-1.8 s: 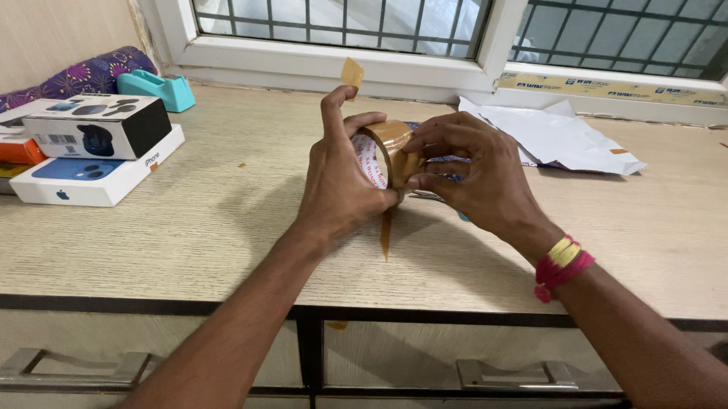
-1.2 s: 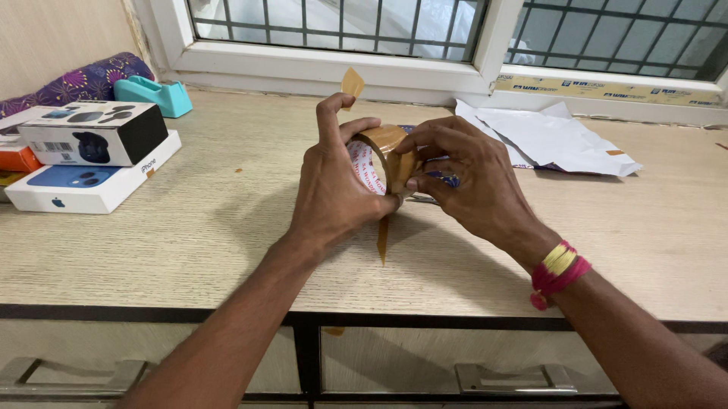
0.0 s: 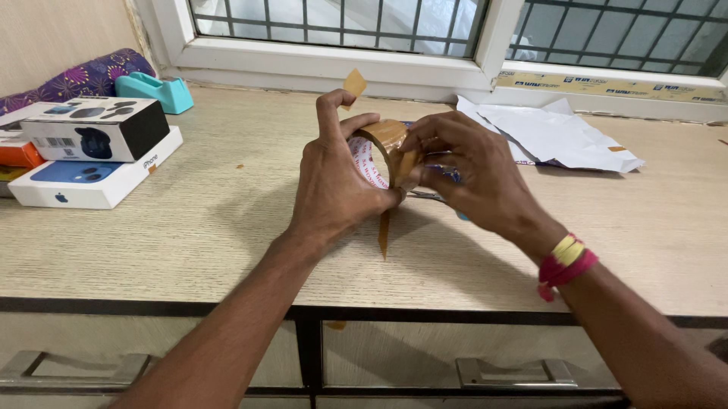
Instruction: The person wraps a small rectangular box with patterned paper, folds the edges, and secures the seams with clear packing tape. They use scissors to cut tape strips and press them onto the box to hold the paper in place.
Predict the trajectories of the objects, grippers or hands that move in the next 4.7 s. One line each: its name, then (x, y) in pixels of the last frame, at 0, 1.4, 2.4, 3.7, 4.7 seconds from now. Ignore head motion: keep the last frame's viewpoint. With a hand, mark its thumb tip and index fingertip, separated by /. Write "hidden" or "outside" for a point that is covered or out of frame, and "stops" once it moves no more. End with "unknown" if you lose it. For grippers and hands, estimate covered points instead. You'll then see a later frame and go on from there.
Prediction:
strip of brown tape: (354, 84) (351, 87) (352, 87) (347, 93) (345, 99)
right hand: (410, 175)/(406, 144) (417, 151)/(417, 127) (409, 165)/(410, 155) (420, 157)/(413, 138) (422, 149)/(426, 136)

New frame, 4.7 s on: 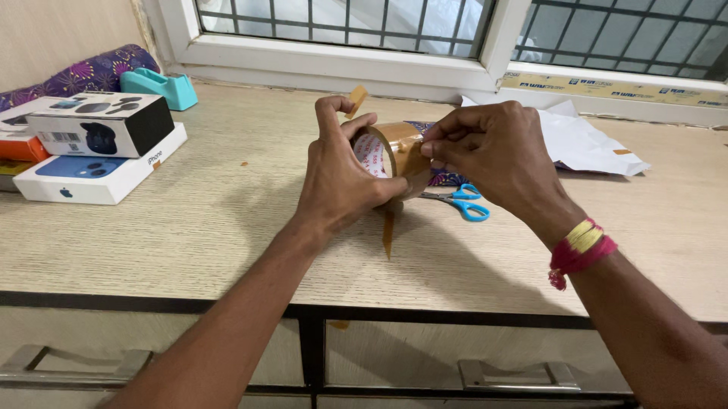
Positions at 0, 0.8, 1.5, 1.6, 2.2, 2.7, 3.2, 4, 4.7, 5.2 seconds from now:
brown packing tape roll: (391, 159) (396, 166) (392, 163) (392, 163) (391, 160) (392, 162) (391, 162) (390, 163) (394, 167) (401, 172)
strip of brown tape: (356, 99) (355, 102) (356, 101) (356, 101) (351, 102) (355, 103) (354, 103) (353, 107) (352, 113) (353, 120)
right hand: (432, 151)/(436, 138) (430, 152)/(434, 150) (418, 144)/(417, 136) (415, 142)/(415, 137) (431, 145)/(431, 124) (419, 144)/(417, 132) (418, 153)/(418, 149) (416, 153)/(409, 135) (417, 153)/(413, 146) (424, 149)/(415, 148)

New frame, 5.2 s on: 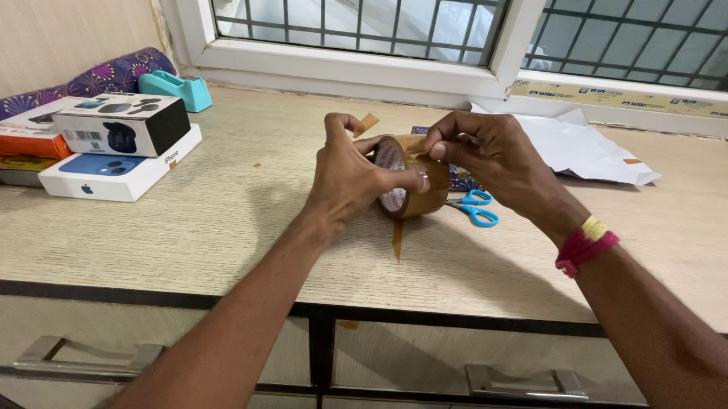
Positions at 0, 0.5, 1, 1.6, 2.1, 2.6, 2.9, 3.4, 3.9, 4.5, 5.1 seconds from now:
brown packing tape roll: (411, 176) (407, 175) (400, 175) (398, 175) (391, 177) (393, 179) (388, 177) (387, 174) (374, 161) (347, 175) (345, 172)
strip of brown tape: (365, 124) (366, 128) (365, 125) (362, 125) (358, 125) (355, 129) (356, 130) (352, 128) (331, 119) (327, 99) (336, 101)
small torn tape scrap: hidden hidden hidden hidden hidden hidden hidden (488, 113) hidden hidden (403, 222)
left hand: (423, 183)/(360, 121) (411, 162)/(361, 129) (404, 158)/(359, 128) (411, 151)/(358, 125) (399, 138)/(354, 131) (401, 140)/(348, 129) (399, 133)/(351, 132) (399, 135)/(344, 130) (392, 135)/(326, 118) (363, 130)/(321, 104) (349, 122)/(331, 114)
right hand: (434, 154)/(425, 153) (447, 114)/(428, 122) (436, 148)/(423, 127) (431, 137)/(424, 143) (437, 122)/(431, 131) (438, 133)/(433, 135) (435, 130)/(431, 127) (489, 88)/(478, 108) (456, 186)/(453, 174) (447, 176)/(453, 171) (427, 210)/(431, 202)

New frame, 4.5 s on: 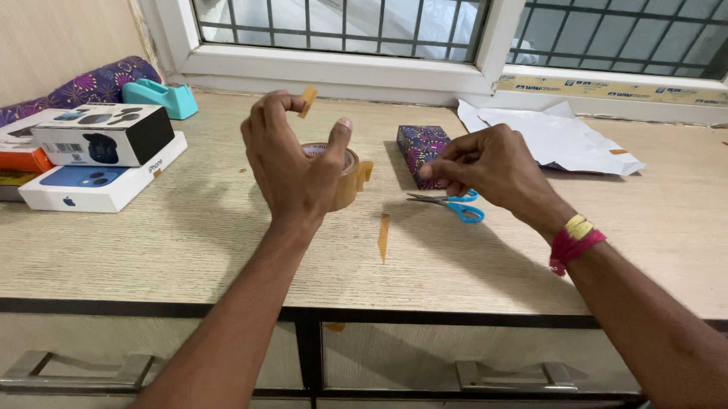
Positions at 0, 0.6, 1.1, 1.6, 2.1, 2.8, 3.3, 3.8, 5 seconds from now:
blue-handled scissors: (449, 202) (449, 202) (449, 202) (449, 202) (449, 202) (454, 200) (462, 195) (471, 197) (460, 186)
strip of brown tape: (307, 100) (315, 102) (325, 105) (401, 147) (419, 153) (422, 161) (420, 156) stops
small torn tape scrap: hidden (390, 221) (364, 215) hidden hidden hidden hidden hidden hidden
left hand: (345, 129)/(301, 105) (330, 122)/(311, 115) (337, 122)/(318, 119) (393, 170)/(387, 153) (406, 148)/(407, 154) (410, 166)/(416, 171) (414, 169)/(411, 167) (416, 172)/(408, 165) (423, 172)/(411, 162)
right hand: (433, 172)/(439, 167) (413, 207)/(418, 199) (403, 208)/(391, 200) (410, 159)/(415, 134) (438, 152)/(429, 165) (470, 207)/(462, 194) (477, 208)/(460, 185) (505, 230)/(465, 205) (474, 205)/(452, 195)

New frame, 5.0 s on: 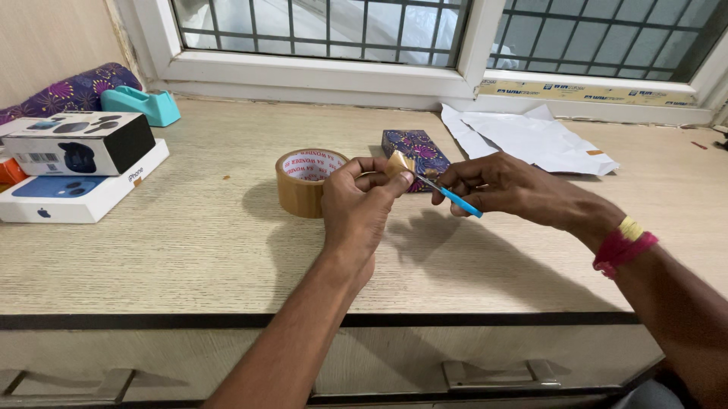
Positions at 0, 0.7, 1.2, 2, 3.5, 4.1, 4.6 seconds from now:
blue-handled scissors: (445, 192) (452, 178) (431, 201) (453, 137) (442, 154) (441, 159) (448, 153)
strip of brown tape: (400, 164) (412, 147) (395, 177) (400, 162) (406, 183) (405, 188) (408, 177)
brown tape offcut: hidden (394, 163) (341, 146) (359, 132) (344, 177) (335, 176) hidden
left hand: (409, 178)/(397, 169) (411, 180)/(397, 163) (384, 163)/(338, 137) (389, 170)/(359, 132) (359, 188)/(334, 174) (342, 181)/(313, 161) (399, 167)/(388, 169)
right hand: (459, 210)/(437, 200) (468, 193)/(452, 189) (443, 222)/(429, 199) (419, 164)/(434, 148) (418, 176)/(422, 167) (415, 181)/(422, 170) (418, 179)/(424, 161)

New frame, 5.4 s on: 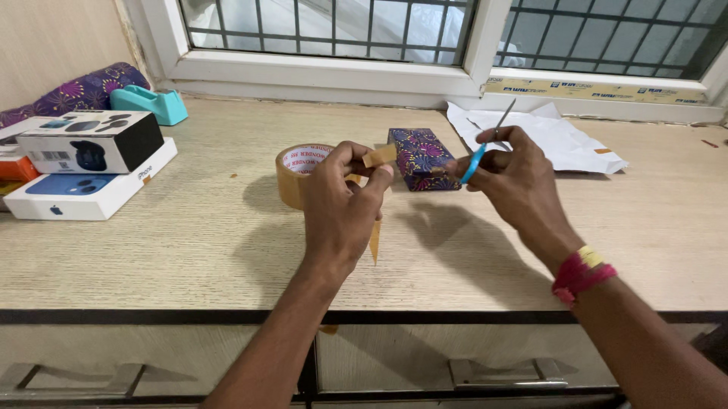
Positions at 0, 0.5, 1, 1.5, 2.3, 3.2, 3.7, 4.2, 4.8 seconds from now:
blue-handled scissors: (482, 148) (475, 201) (399, 209) (409, 213) stops
small box in purple patterned paper: (423, 158) (423, 158) (423, 158) (423, 158) (427, 160) (432, 143) (436, 141) (433, 144) (449, 141)
strip of brown tape: (381, 156) (376, 151) (371, 145) (393, 154) (461, 160) (449, 142) (449, 148) (448, 147) hidden
left hand: (385, 169)/(380, 165) (381, 177)/(375, 159) (378, 182)/(369, 165) (396, 191)/(386, 169) (399, 205)/(401, 154) (428, 144)/(431, 120) (445, 157)/(433, 134) (451, 153)/(436, 138) (435, 148)/(440, 132)
right hand: (454, 168)/(483, 144) (480, 208)/(466, 191) (435, 198)/(413, 189) (408, 161)/(406, 151) (467, 189)/(460, 157) (461, 157)/(455, 151) (457, 153)/(454, 155) (458, 150)/(455, 153) (458, 147)/(490, 153)

